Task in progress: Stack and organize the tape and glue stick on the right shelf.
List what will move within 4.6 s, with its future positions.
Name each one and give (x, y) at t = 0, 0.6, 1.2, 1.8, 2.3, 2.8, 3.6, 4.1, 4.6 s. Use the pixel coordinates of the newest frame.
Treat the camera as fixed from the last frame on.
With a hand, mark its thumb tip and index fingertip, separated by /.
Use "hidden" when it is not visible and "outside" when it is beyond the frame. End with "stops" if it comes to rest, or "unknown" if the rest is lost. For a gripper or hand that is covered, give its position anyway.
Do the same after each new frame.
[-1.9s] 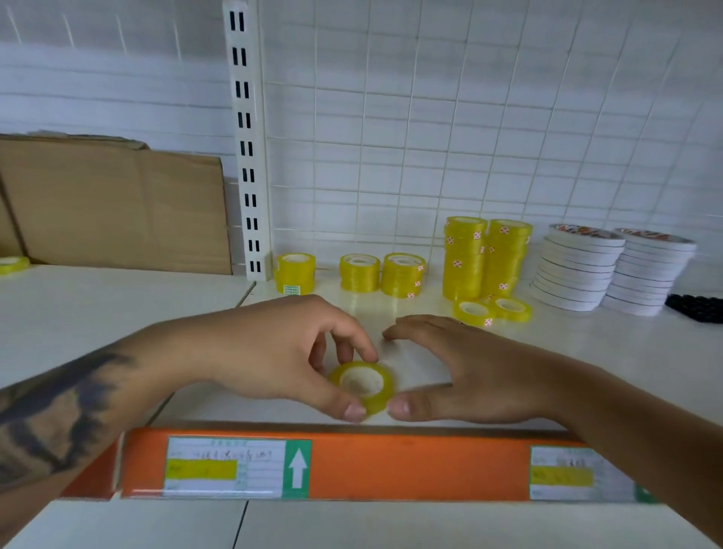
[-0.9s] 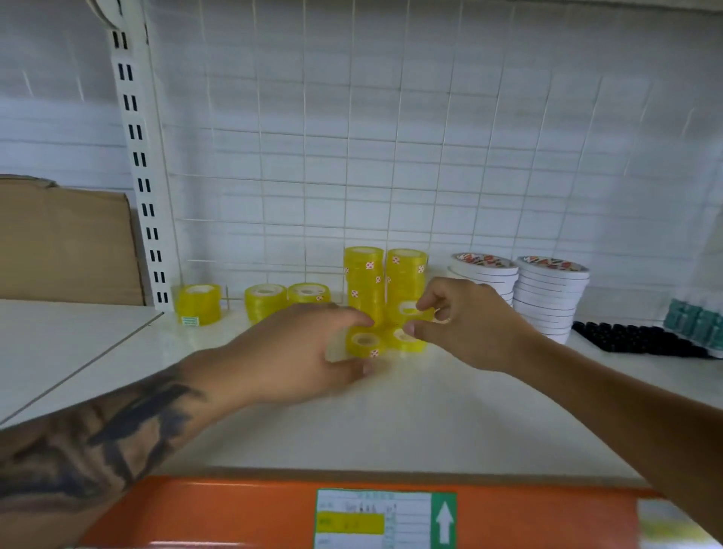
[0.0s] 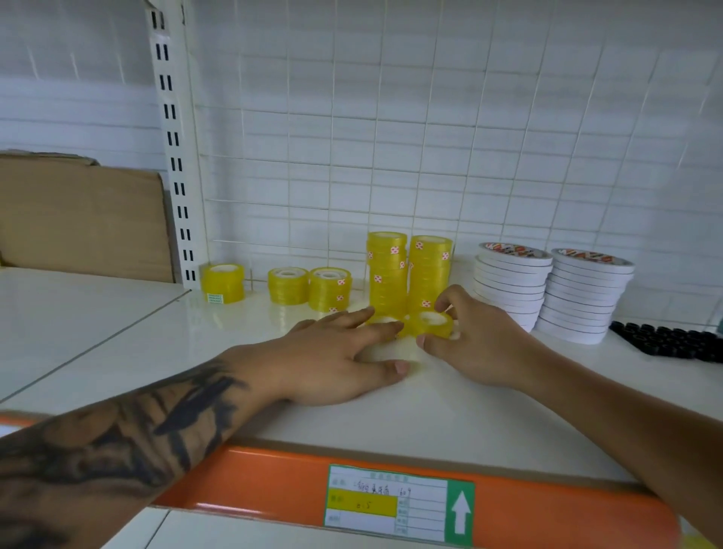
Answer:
yellow tape roll: outside outside outside (2, 274) (13, 264) (105, 306) (371, 364) (378, 358) (356, 360)
thick yellow tape roll: hidden outside outside outside outside (8, 290) (290, 357) (297, 376) (297, 371)
left hand: (407, 367)/(404, 321) (73, 342)/(112, 321) outside outside outside outside (290, 377)/(275, 361) (298, 401)/(299, 369) (322, 384)/(337, 359)
right hand: (418, 340)/(436, 314) (144, 401)/(168, 347) outside outside outside (7, 324)/(62, 311) (341, 391)/(364, 360) (348, 378)/(370, 347) (311, 422)/(373, 334)

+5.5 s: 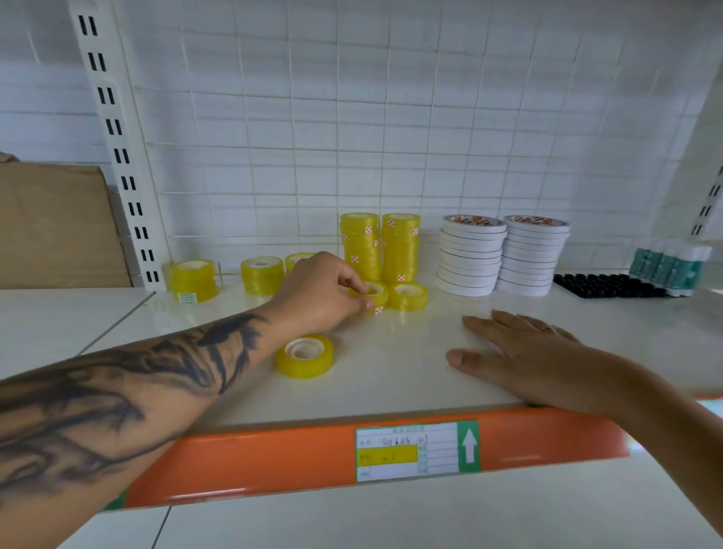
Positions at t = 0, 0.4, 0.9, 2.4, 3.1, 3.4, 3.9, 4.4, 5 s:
thick yellow tape roll: (305, 355) (305, 355) (305, 355) (184, 259) (190, 262) (191, 263) (198, 264) stops
left hand: (375, 303)/(366, 292) (380, 291)/(367, 268) (232, 344)/(237, 329) (192, 260)/(181, 259) (204, 294)/(214, 273) (199, 303)/(213, 281) (201, 303)/(217, 282) (214, 275)/(226, 232) outside
right hand: (457, 353)/(461, 314) (456, 352)/(459, 314) (400, 365)/(394, 337) (162, 350)/(182, 328) (169, 357)/(187, 332) (171, 359)/(186, 331) (173, 365)/(187, 328) (181, 364)/(192, 327) outside/(31, 339)

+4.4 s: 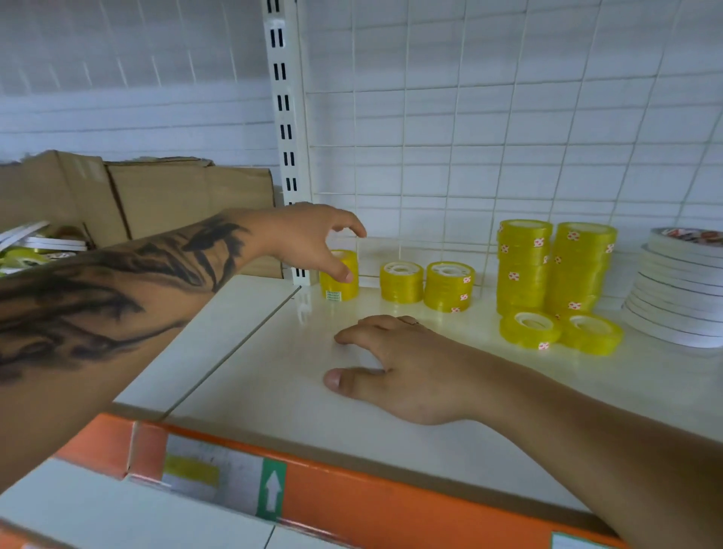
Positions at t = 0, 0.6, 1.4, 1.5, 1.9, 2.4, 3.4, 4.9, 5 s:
thin yellow tape roll with white hub: outside outside outside outside outside (78, 277) (400, 312) (442, 267) (449, 266)
thin yellow tape roll with white hub: (19, 261) (19, 261) (19, 261) (16, 261) (6, 256) (126, 296) (427, 386) stops
left hand: (356, 279)/(368, 235) (62, 353)/(98, 305) outside outside outside (27, 288)/(63, 280) (399, 333)/(397, 319) (382, 347)/(394, 312) (383, 347)/(396, 313)
right hand: (327, 375)/(334, 332) (177, 391)/(211, 325) outside/(11, 247) (1, 264)/(18, 248) outside/(4, 251) (111, 291)/(115, 291) (429, 374)/(431, 362) (407, 280)/(421, 270) (388, 325)/(413, 321)

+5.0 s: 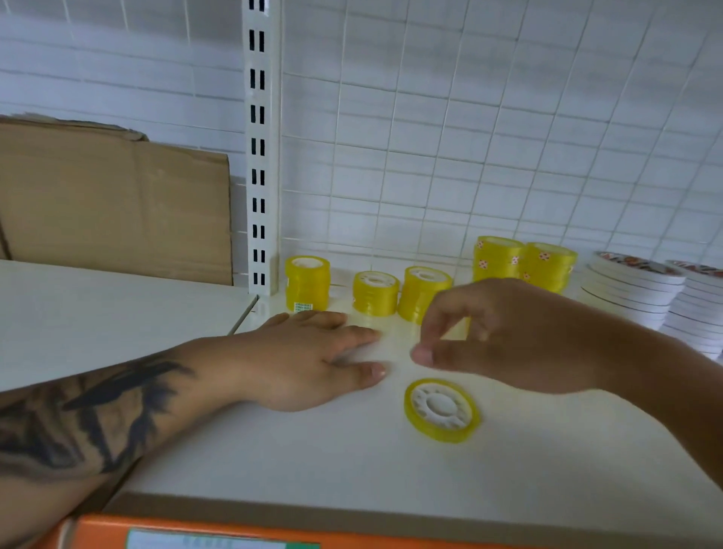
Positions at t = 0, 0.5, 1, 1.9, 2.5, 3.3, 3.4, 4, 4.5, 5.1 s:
thin yellow tape roll with white hub: (442, 409) (429, 386) (393, 299) (376, 273) stops
white tape roll: outside outside outside outside outside outside outside outside outside (21, 274)
left hand: (387, 370)/(383, 328) (428, 435)/(431, 358) (414, 336)/(391, 266) (393, 282)/(364, 253) (366, 304)/(343, 254) outside outside outside outside outside
right hand: (409, 350)/(423, 342) (444, 427)/(450, 388) (469, 419)/(436, 321) (487, 438)/(446, 364) (508, 454)/(449, 361) outside outside outside outside outside/(32, 274)

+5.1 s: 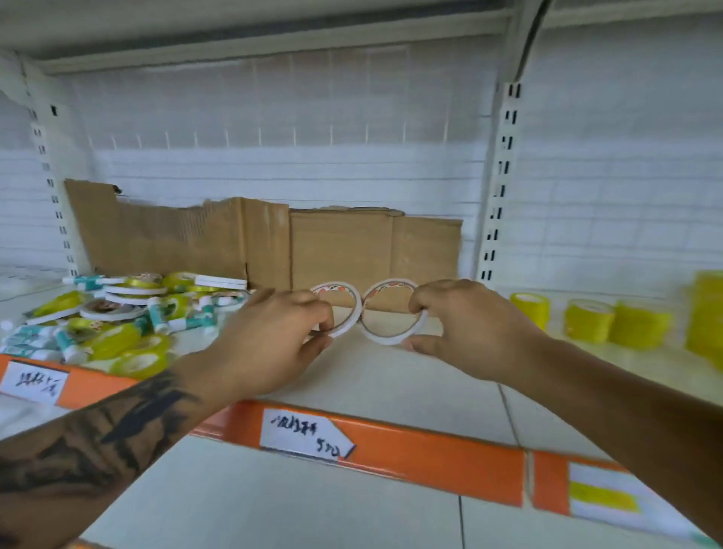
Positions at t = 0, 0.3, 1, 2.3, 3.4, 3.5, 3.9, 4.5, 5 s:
white tape roll: (334, 309) (523, 348) outside outside outside outside outside outside outside
white tape roll: (392, 311) (643, 371) outside outside outside stops
left hand: (324, 341)/(320, 335) (519, 389)/(507, 381) outside outside outside outside outside outside outside
right hand: (400, 343)/(408, 311) (680, 424)/(670, 373) outside outside outside outside outside outside outside

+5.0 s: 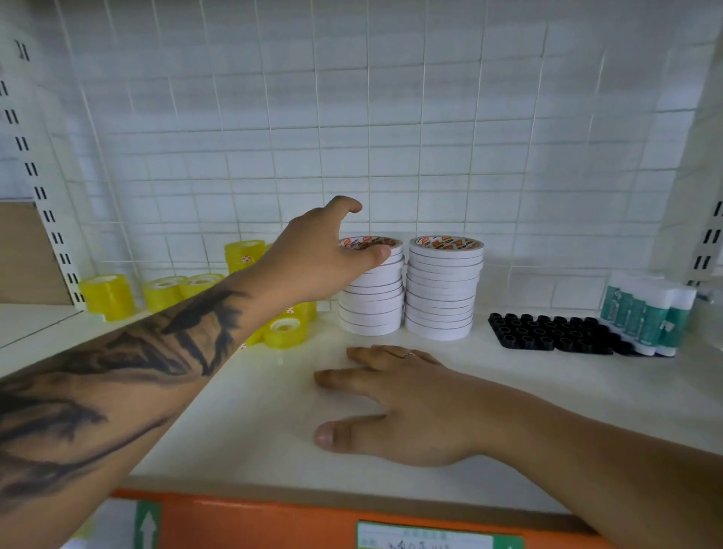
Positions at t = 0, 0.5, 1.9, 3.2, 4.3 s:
white tape roll: hidden hidden outside outside (112, 346)
green and white glue stick: hidden outside outside outside (110, 403)
left hand: (388, 247)/(362, 205) (53, 383)/(101, 345) outside outside (101, 401)/(119, 379)
right hand: (318, 433)/(311, 363) (203, 441)/(228, 356) outside outside (123, 404)/(137, 328)

